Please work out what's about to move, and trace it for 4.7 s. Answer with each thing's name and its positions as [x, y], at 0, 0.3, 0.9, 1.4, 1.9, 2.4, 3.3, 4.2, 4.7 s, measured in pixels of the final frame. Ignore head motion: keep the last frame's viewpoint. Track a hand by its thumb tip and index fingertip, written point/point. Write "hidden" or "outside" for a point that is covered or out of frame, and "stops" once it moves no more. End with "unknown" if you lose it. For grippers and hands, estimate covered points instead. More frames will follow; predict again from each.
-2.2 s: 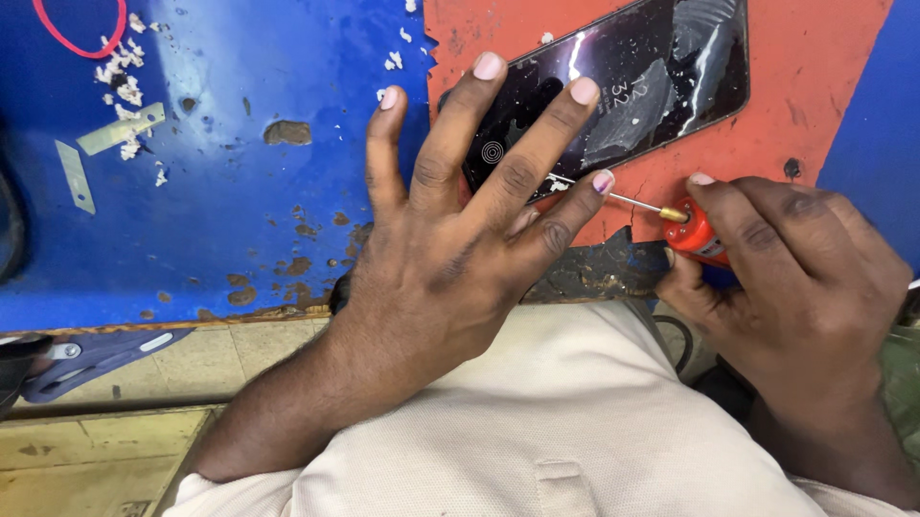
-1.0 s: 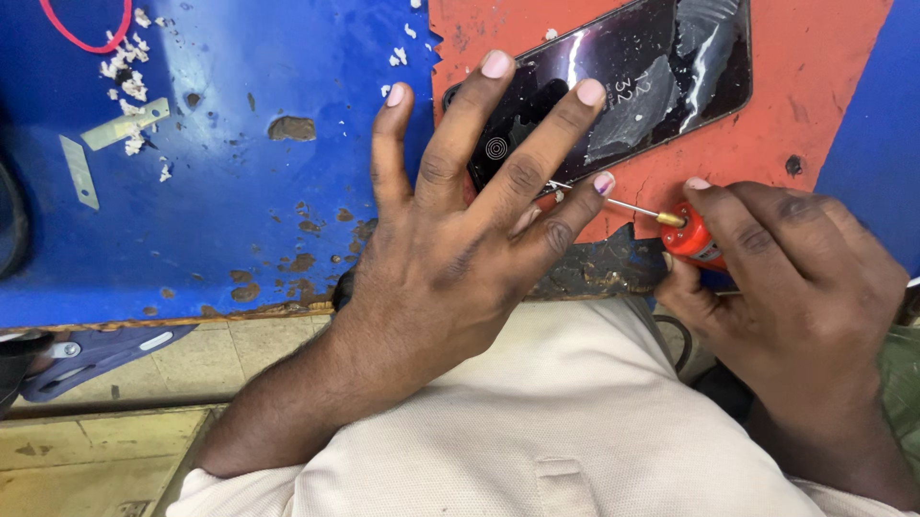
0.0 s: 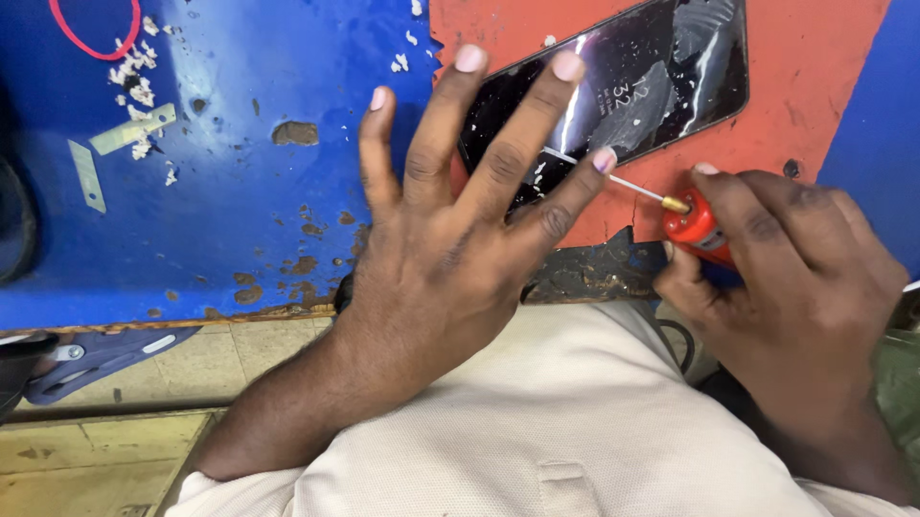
left hand: [537, 214]/[601, 168] [540, 214]/[604, 153] [538, 217]/[604, 156] [535, 222]/[598, 172] [545, 226]/[591, 185] [545, 225]/[589, 183] [546, 226]/[592, 188] [544, 226]/[592, 191] [550, 228]/[586, 193]

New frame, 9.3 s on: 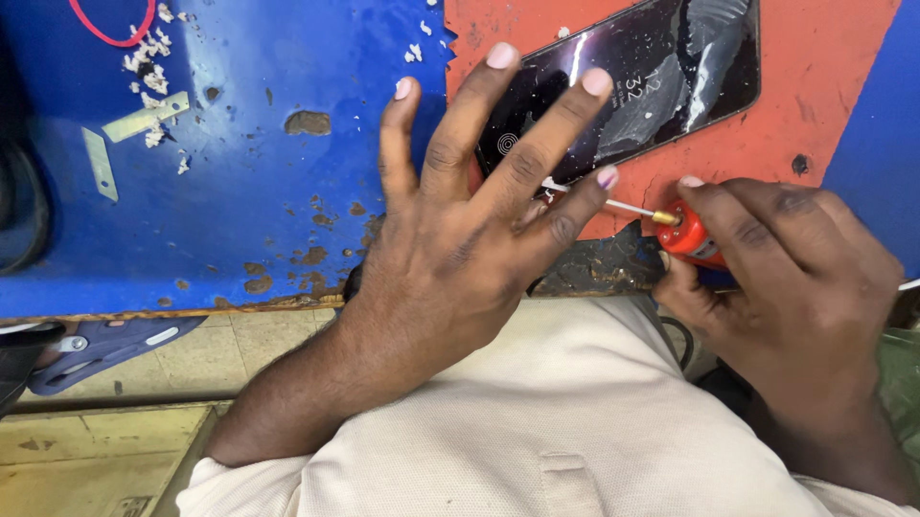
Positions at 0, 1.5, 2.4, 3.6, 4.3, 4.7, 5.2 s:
red rotary tool with thin metal rod: [697, 240] [695, 229] [697, 230] [690, 235] [690, 235] [692, 234] [700, 220]
left hand: [555, 224]/[596, 187] [548, 218]/[601, 164] [550, 223]/[598, 171] [554, 227]/[586, 193] [549, 224]/[586, 192] [548, 222]/[585, 193] [542, 206]/[602, 140]
right hand: [667, 245]/[696, 179] [665, 243]/[694, 171] [665, 243]/[697, 173] [667, 241]/[688, 176] [664, 242]/[687, 176] [665, 246]/[688, 178] [673, 236]/[704, 161]

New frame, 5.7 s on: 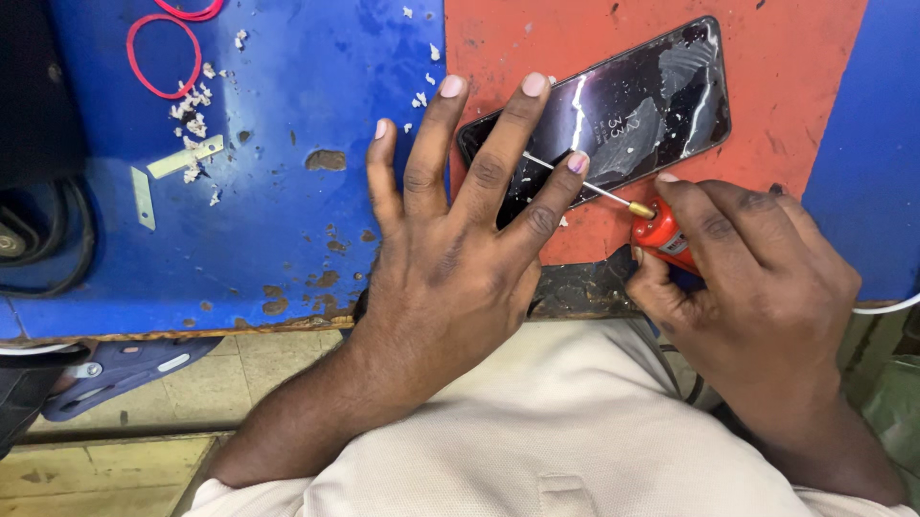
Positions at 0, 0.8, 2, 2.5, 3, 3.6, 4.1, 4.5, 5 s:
left hand: [538, 234]/[578, 172] [536, 234]/[577, 181] [537, 231]/[579, 177] [535, 237]/[574, 185] [537, 239]/[576, 187] [540, 245]/[576, 198] stops

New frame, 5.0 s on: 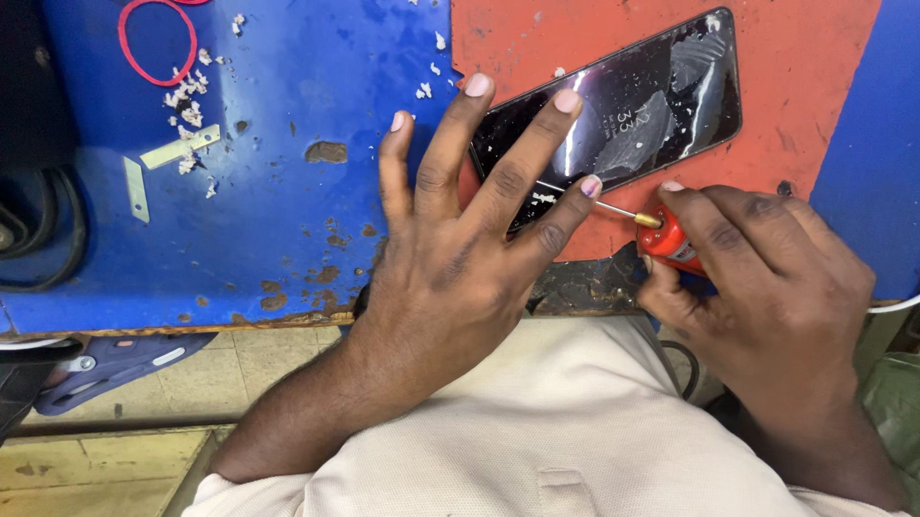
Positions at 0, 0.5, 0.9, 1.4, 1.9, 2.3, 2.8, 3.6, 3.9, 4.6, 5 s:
left hand: [545, 246]/[586, 203] [546, 246]/[586, 206] [546, 246]/[587, 206] [550, 245]/[581, 212] [551, 245]/[580, 216] [551, 245]/[580, 213] [550, 244]/[579, 214] [551, 248]/[583, 216] [544, 251]/[579, 226] [540, 246]/[580, 213] [546, 247]/[578, 213]

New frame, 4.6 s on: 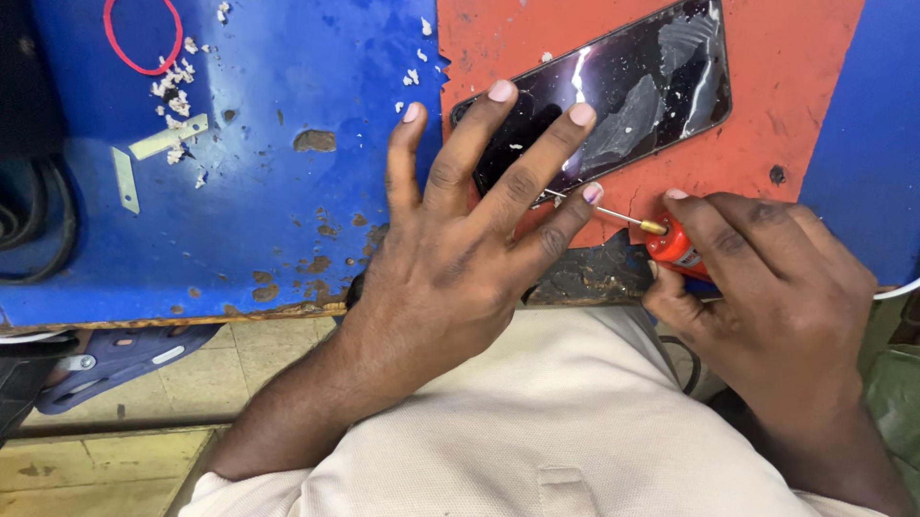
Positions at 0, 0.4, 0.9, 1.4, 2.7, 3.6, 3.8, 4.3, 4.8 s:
black smartphone: [594, 105] [594, 105] [594, 105] [594, 105] [586, 120] [567, 134] [562, 136] [530, 148] [531, 144]
red rotary tool with thin metal rod: [683, 251] [683, 251] [673, 250] [677, 257] [762, 224] [748, 212] [745, 222] [726, 229] [727, 228]
left hand: [543, 243]/[582, 209] [548, 243]/[581, 209] [541, 242]/[574, 215] [550, 249]/[572, 228] [523, 218]/[521, 108] [572, 217]/[610, 136] [577, 219]/[608, 81] [562, 229]/[611, 148] [571, 226]/[614, 153]
right hand: [658, 260]/[678, 195] [658, 260]/[679, 196] [653, 260]/[671, 198] [648, 267]/[670, 202] [732, 244]/[772, 191] [720, 231]/[756, 171] [710, 238]/[751, 181] [693, 235]/[730, 183] [691, 235]/[734, 185]

